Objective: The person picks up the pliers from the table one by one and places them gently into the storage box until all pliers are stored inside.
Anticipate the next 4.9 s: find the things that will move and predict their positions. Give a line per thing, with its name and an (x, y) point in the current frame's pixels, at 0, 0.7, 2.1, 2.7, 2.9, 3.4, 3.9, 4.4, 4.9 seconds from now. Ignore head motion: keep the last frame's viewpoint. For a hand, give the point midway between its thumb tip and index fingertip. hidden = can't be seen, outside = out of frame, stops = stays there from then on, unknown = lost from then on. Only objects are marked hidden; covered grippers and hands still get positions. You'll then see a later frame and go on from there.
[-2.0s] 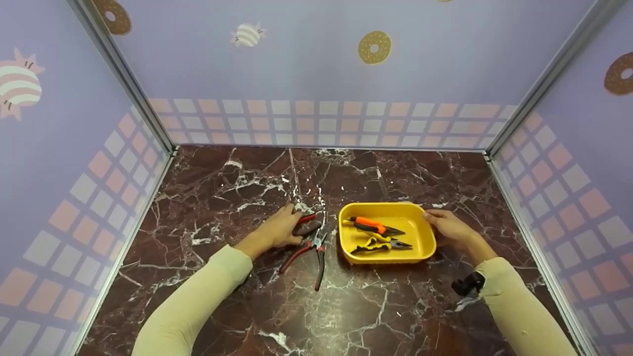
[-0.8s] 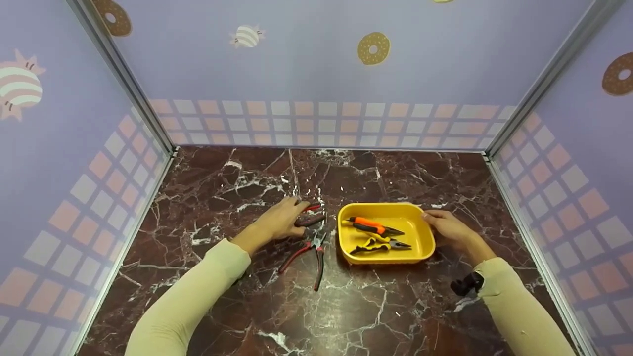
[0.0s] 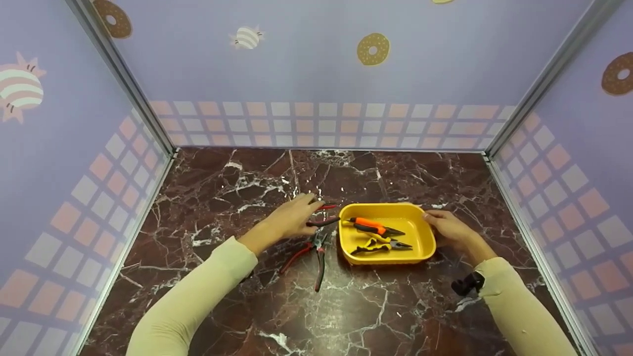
red and black pliers: (319, 215) (333, 211) (356, 212) (363, 213) (368, 213) (379, 213) (385, 218) (387, 226) (386, 232)
left hand: (318, 212) (331, 207) (354, 208) (361, 211) (366, 210) (379, 209) (383, 215) (385, 224) (385, 229)

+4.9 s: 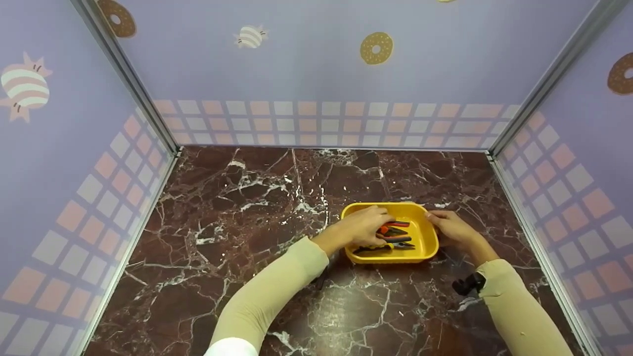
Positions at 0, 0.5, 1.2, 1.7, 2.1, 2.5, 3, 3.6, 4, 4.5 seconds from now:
left hand: (387, 229) (385, 231) (384, 231) (377, 230) (370, 227) (365, 224) (359, 222) (349, 217) (340, 216) (328, 220)

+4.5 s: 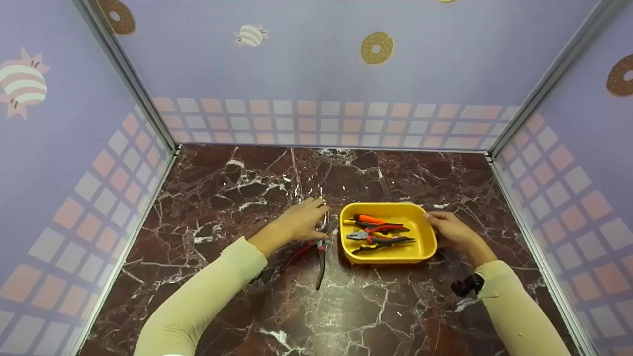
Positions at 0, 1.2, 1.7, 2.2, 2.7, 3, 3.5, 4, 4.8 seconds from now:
red and black pliers: (314, 253) (314, 253) (314, 253) (321, 251) (319, 249) (316, 246) (315, 242) (313, 234) (312, 226)
left hand: (327, 220) (321, 238) (322, 242) (322, 244) (315, 248) (311, 244) (307, 241) (304, 236) (303, 228)

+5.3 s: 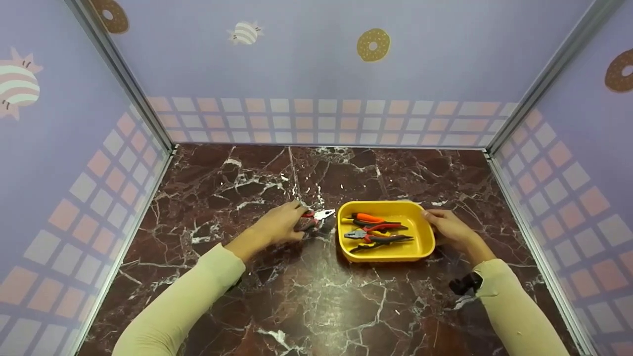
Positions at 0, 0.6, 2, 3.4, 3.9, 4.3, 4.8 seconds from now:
red and black pliers: (305, 221) (317, 215) (353, 208) (376, 214) (380, 219) (378, 220) (376, 222)
left hand: (302, 220) (312, 214) (347, 204) (369, 211) (374, 215) stops

